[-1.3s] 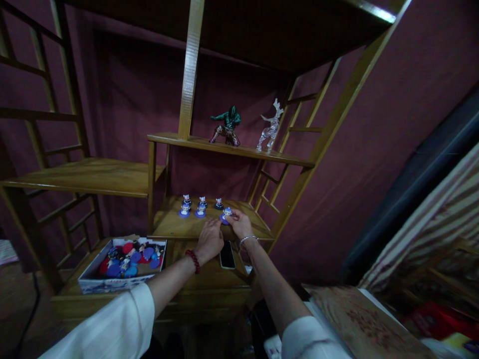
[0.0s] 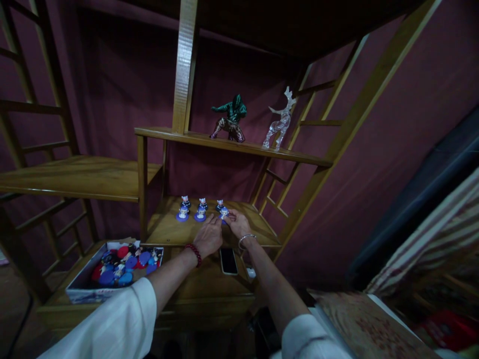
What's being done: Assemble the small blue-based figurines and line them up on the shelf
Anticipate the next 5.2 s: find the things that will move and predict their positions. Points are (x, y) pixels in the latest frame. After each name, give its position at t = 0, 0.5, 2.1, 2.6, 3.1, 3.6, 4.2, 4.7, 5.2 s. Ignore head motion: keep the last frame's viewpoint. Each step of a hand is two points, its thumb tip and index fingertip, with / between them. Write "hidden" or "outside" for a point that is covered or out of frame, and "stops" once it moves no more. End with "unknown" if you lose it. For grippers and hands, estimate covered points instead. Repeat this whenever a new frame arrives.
right hand: (224, 217)/(223, 213) (227, 218)/(225, 212) (224, 212)/(220, 201) (231, 212)/(227, 202) unknown

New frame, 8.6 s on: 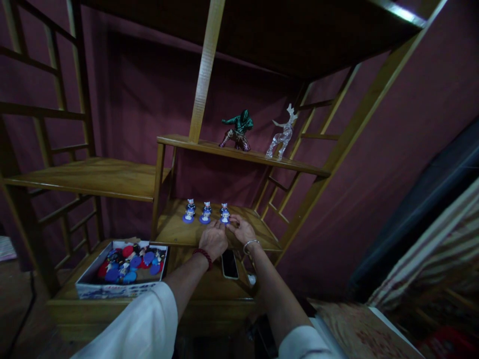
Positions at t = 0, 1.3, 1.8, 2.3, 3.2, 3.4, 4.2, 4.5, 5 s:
left hand: (223, 234)/(226, 228) (183, 321)/(185, 311) (134, 337)/(132, 326) (121, 300)/(127, 293) (120, 267)/(117, 270) (121, 265)/(118, 267) (122, 264)/(121, 259) (127, 267)/(131, 262) (127, 269)/(131, 264)
right hand: (227, 225)/(229, 217) (199, 280)/(208, 258) (118, 335)/(114, 339) unknown

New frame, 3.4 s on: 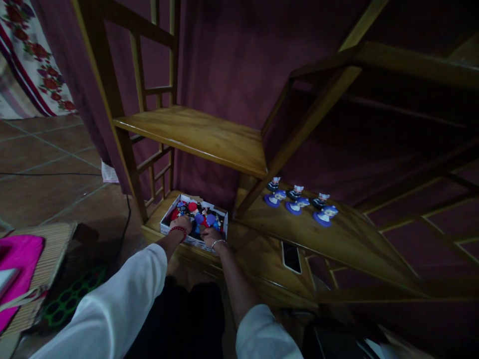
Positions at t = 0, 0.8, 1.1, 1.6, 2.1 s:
left hand: (191, 223)/(188, 223) (192, 223)/(190, 217) (196, 227)/(198, 223) (197, 229)/(199, 225) (194, 230)/(196, 230)
right hand: (202, 238)/(198, 238) (202, 231)/(199, 231) (200, 233)/(200, 222) (198, 235)/(199, 232) (203, 232)/(205, 228)

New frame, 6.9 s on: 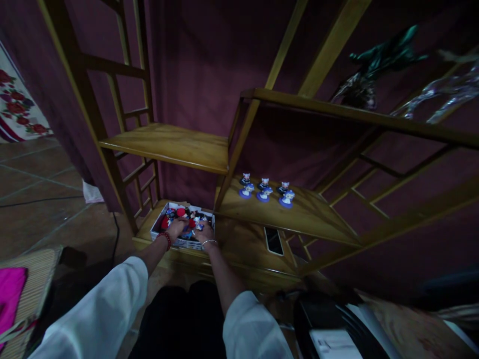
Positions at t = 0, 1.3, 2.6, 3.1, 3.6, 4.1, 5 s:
small white and blue figurine on a blue base: (199, 226) (194, 248) outside (210, 356) (213, 356) (214, 349) (222, 353)
left hand: (190, 221)/(191, 221) (186, 241)/(189, 241) outside outside/(197, 355) (196, 353)/(196, 355) (198, 352)/(196, 353) (204, 346)/(205, 346)
right hand: (195, 230)/(198, 224) (199, 244)/(201, 236) outside/(214, 337) outside/(215, 325) outside/(216, 324) outside/(218, 321) outside/(217, 338)

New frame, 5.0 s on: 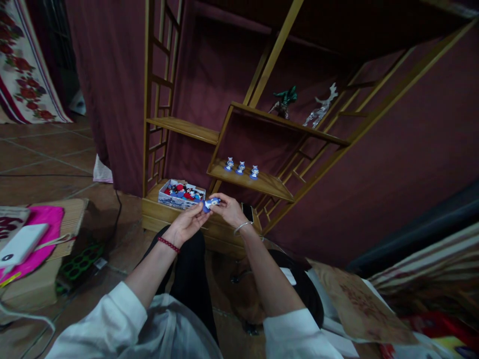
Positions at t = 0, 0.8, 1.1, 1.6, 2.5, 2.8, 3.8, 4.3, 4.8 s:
small white and blue figurine on a blue base: (211, 203) (212, 204) (215, 205) (218, 205) (246, 204) (249, 203) (238, 184) (230, 190) (241, 201)
left hand: (203, 204)/(204, 203) (205, 203)/(209, 205) (208, 203)/(211, 205) (211, 203)/(215, 207) (241, 204)/(243, 206) (246, 202)/(246, 203) (232, 184)/(235, 184) (224, 190)/(229, 192) (234, 200)/(238, 202)
right hand: (210, 206)/(209, 199) (214, 207)/(210, 202) (216, 207)/(212, 201) (219, 207)/(216, 202) (245, 207)/(243, 203) (247, 204)/(246, 201) (237, 187)/(235, 178) (231, 192)/(227, 185) (241, 202)/(237, 196)

